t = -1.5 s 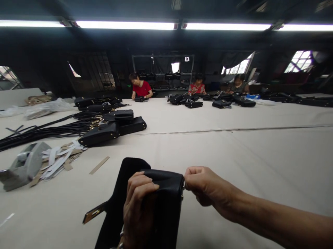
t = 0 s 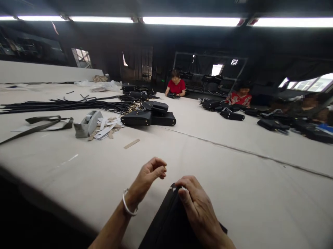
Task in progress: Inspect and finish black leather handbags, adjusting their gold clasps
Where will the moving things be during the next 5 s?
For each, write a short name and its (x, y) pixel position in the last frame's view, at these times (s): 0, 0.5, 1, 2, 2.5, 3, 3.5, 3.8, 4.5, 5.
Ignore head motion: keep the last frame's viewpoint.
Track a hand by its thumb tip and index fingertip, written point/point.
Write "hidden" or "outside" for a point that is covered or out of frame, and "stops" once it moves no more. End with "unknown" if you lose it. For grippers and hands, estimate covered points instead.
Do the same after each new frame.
black leather handbag with gold clasp: (174, 223) (176, 225) (173, 225) (171, 226) (171, 225) (170, 225) (166, 234) outside outside outside
left hand: (168, 169)/(168, 169) (175, 190)/(177, 192) (176, 188)/(175, 191) (178, 189)/(175, 193) (177, 183)/(175, 189) (172, 183)/(174, 185) (161, 201)/(168, 205) (146, 210)/(146, 218) outside outside
right hand: (181, 188)/(175, 188) (192, 183)/(185, 185) (188, 186)/(184, 183) (186, 186)/(183, 182) (186, 186)/(184, 182) (183, 187)/(185, 179) (167, 201)/(166, 189) (148, 213)/(149, 196) (150, 232)/(147, 237) (152, 229)/(148, 236)

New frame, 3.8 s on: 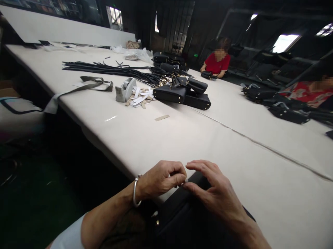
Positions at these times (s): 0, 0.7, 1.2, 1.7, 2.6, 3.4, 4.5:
black leather handbag with gold clasp: (195, 218) (190, 219) (189, 216) (190, 214) (190, 215) (190, 214) (187, 210)
left hand: (184, 179)/(184, 186) (117, 189)/(122, 183) (153, 214)/(158, 214) (149, 215)/(152, 218) (155, 217)/(157, 213) (155, 219)/(157, 212) (134, 187)/(137, 191)
right hand: (186, 182)/(187, 169) (184, 196)/(182, 199) stops

